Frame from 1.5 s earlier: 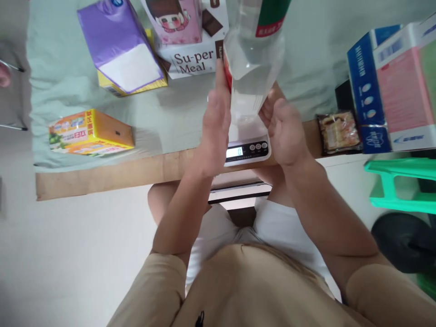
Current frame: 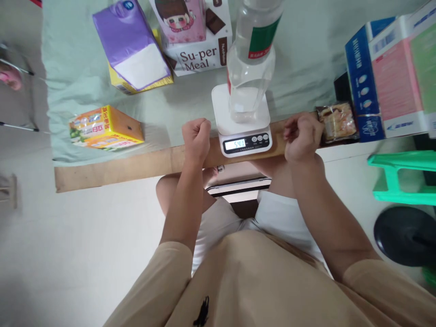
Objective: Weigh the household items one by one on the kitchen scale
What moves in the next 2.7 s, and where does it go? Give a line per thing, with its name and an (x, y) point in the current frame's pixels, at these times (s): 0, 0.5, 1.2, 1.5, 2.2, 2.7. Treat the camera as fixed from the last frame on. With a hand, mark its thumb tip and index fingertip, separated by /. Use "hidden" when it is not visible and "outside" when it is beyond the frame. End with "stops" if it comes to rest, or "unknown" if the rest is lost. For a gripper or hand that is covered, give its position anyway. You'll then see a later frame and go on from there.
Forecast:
left hand: (213, 116)/(195, 138) (215, 122)/(201, 137) (195, 103)/(192, 134) unknown
right hand: (299, 115)/(285, 128) (299, 115)/(287, 128) (317, 110)/(290, 121) outside/(320, 25) (266, 91)/(265, 74) (266, 94)/(265, 82)

